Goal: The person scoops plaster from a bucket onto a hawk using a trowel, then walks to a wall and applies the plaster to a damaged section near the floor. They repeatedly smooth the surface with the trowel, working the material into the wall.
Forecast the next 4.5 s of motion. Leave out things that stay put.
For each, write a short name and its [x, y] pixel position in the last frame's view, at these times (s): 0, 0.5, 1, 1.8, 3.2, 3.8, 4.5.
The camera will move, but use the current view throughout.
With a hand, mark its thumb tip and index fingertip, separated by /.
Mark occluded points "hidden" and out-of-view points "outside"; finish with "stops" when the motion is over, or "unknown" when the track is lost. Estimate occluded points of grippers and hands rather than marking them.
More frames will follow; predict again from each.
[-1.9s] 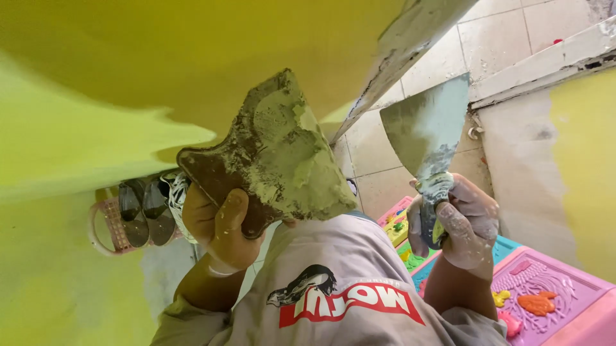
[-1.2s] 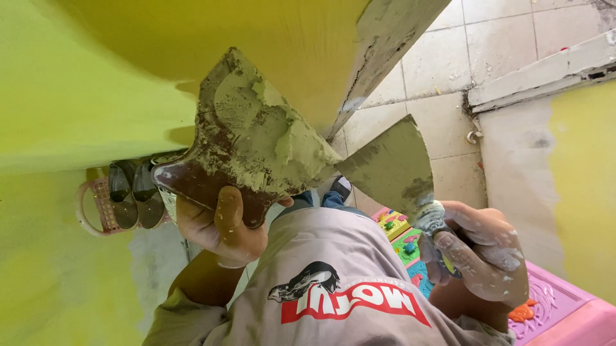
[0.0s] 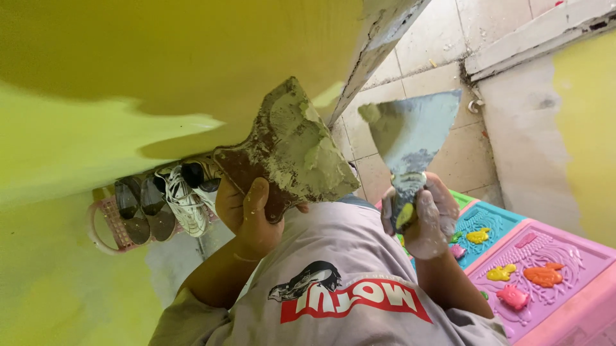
wide brown plaster scraper: [287, 156] [286, 155] [285, 159] [269, 172] [280, 180] [285, 184] [291, 182]
metal putty knife: [412, 146] [411, 130] [394, 146] [371, 103] [356, 83] [359, 83] [352, 82]
left hand: [260, 178]/[262, 159] [258, 175]/[270, 156] [253, 173]/[260, 151] [258, 199]/[240, 165] [276, 212]/[248, 184] [278, 214]/[255, 185] [286, 214]/[270, 184]
right hand: [427, 195]/[404, 183] [406, 182]/[390, 168] [395, 188]/[389, 172] [377, 127]/[399, 111] [369, 109]/[388, 86] [373, 101]/[395, 81] [365, 100]/[385, 79]

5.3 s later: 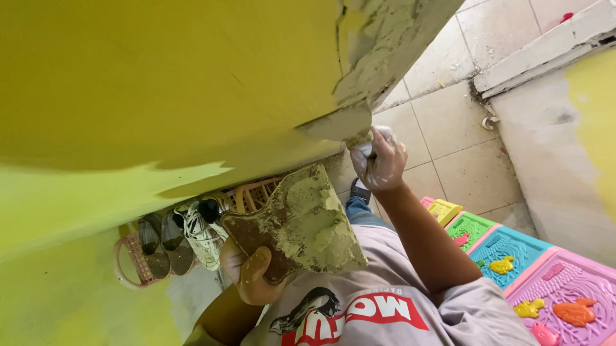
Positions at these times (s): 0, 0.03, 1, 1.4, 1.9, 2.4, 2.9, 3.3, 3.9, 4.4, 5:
wide brown plaster scraper: [296, 226] [296, 224] [292, 215] [302, 209] [307, 212] [300, 224] [296, 239] [297, 240] [302, 237] [298, 238] [303, 240]
metal putty knife: [345, 127] [345, 127] [339, 133] [339, 134] [341, 134] [349, 147] [346, 123] [352, 129] [340, 123] [341, 131] [348, 138]
left hand: [275, 252]/[269, 225] [275, 251]/[269, 224] [244, 232]/[256, 204] [257, 215]/[268, 199] [258, 215]/[270, 197] [259, 235]/[266, 228] [253, 253]/[262, 241] [258, 250]/[268, 234] [259, 244]/[267, 228] [257, 247]/[266, 235] [261, 247]/[269, 238]
right hand: [353, 142]/[370, 126] [355, 145]/[371, 128] [351, 152]/[368, 134] [341, 160]/[367, 135] [348, 154]/[366, 134] [355, 149]/[369, 141] [358, 138]/[372, 126] [359, 141]/[366, 134] [347, 140]/[368, 125] [350, 150]/[365, 131] [357, 153]/[372, 134]

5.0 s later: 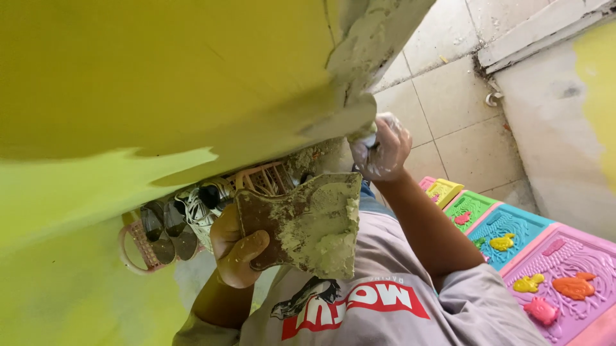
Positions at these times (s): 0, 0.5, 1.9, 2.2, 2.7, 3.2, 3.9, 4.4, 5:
metal putty knife: [346, 120] [341, 101] [341, 114] [340, 102] [339, 109] [340, 114] [357, 111] [353, 116] [351, 126]
left hand: [260, 234]/[268, 224] [265, 235]/[272, 225] [265, 238]/[273, 228] [261, 234]/[268, 224] [264, 237]/[272, 228] [265, 237]/[272, 216] [268, 238]/[276, 214] [267, 239]/[272, 227] [264, 237]/[272, 217]
right hand: [356, 135]/[371, 114] [355, 122]/[372, 103] [352, 132]/[370, 108] [355, 122]/[374, 100] [351, 126]/[370, 104] [355, 137]/[372, 111] [371, 132]/[390, 109] [374, 141]/[383, 107] [371, 144]/[374, 115]

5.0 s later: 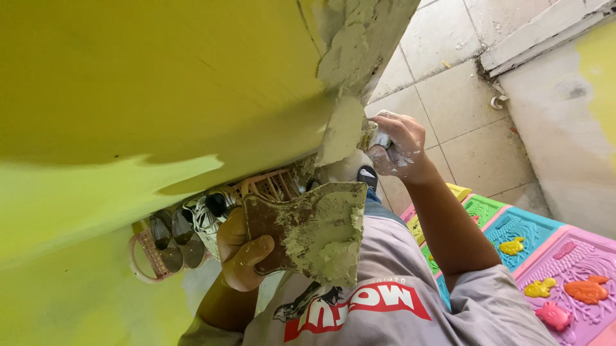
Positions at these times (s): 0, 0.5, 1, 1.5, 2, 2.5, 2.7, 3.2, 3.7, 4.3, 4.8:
metal putty knife: [347, 131] [339, 123] [345, 127] [342, 114] [336, 108] [336, 115] [341, 121] [342, 108] [339, 109] [337, 123] [342, 120]
left hand: [265, 241]/[273, 221] [262, 241]/[271, 229] [261, 237]/[269, 224] [266, 237]/[271, 230] [271, 239]/[278, 233] [273, 241]/[278, 235] [270, 235]/[279, 225] [268, 239]/[280, 219] [271, 243]/[280, 225] stops
right hand: [368, 147]/[370, 119] [356, 141]/[369, 116] [360, 141]/[373, 117] [361, 131]/[374, 110] [354, 126]/[369, 108] [352, 133]/[364, 109] [356, 138]/[369, 117] [360, 130]/[374, 112] [352, 127]/[364, 108] [355, 146]/[369, 126] [353, 133]/[366, 113]

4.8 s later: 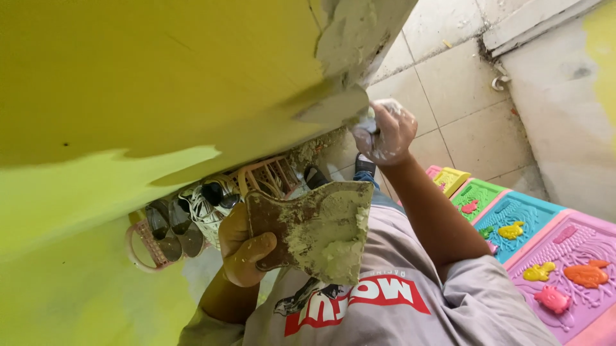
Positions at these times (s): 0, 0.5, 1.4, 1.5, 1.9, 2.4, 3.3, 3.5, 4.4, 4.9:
wide brown plaster scraper: [313, 230] [312, 235] [312, 240] [312, 240] [312, 239] [309, 237] [280, 207] [294, 200] [254, 203] [269, 219]
metal putty knife: [341, 108] [334, 98] [333, 96] [336, 101] [335, 102] [336, 108] [380, 164] [356, 210] [395, 182] [366, 234]
left hand: [266, 238]/[277, 220] [266, 244]/[275, 221] [268, 248]/[276, 228] [269, 248]/[276, 231] [268, 247]/[276, 226] [266, 244]/[276, 226] [239, 220]/[249, 194] [252, 209]/[266, 189] [206, 209]/[224, 190] [220, 215]/[238, 205]
right hand: [353, 122]/[366, 100] [349, 118]/[367, 94] [345, 116]/[365, 89] [347, 120]/[364, 96] [346, 121]/[362, 96] [351, 130]/[365, 104] [374, 179]/[367, 169] [370, 208]/[360, 185] [410, 223]/[379, 231] [384, 247]/[372, 250]

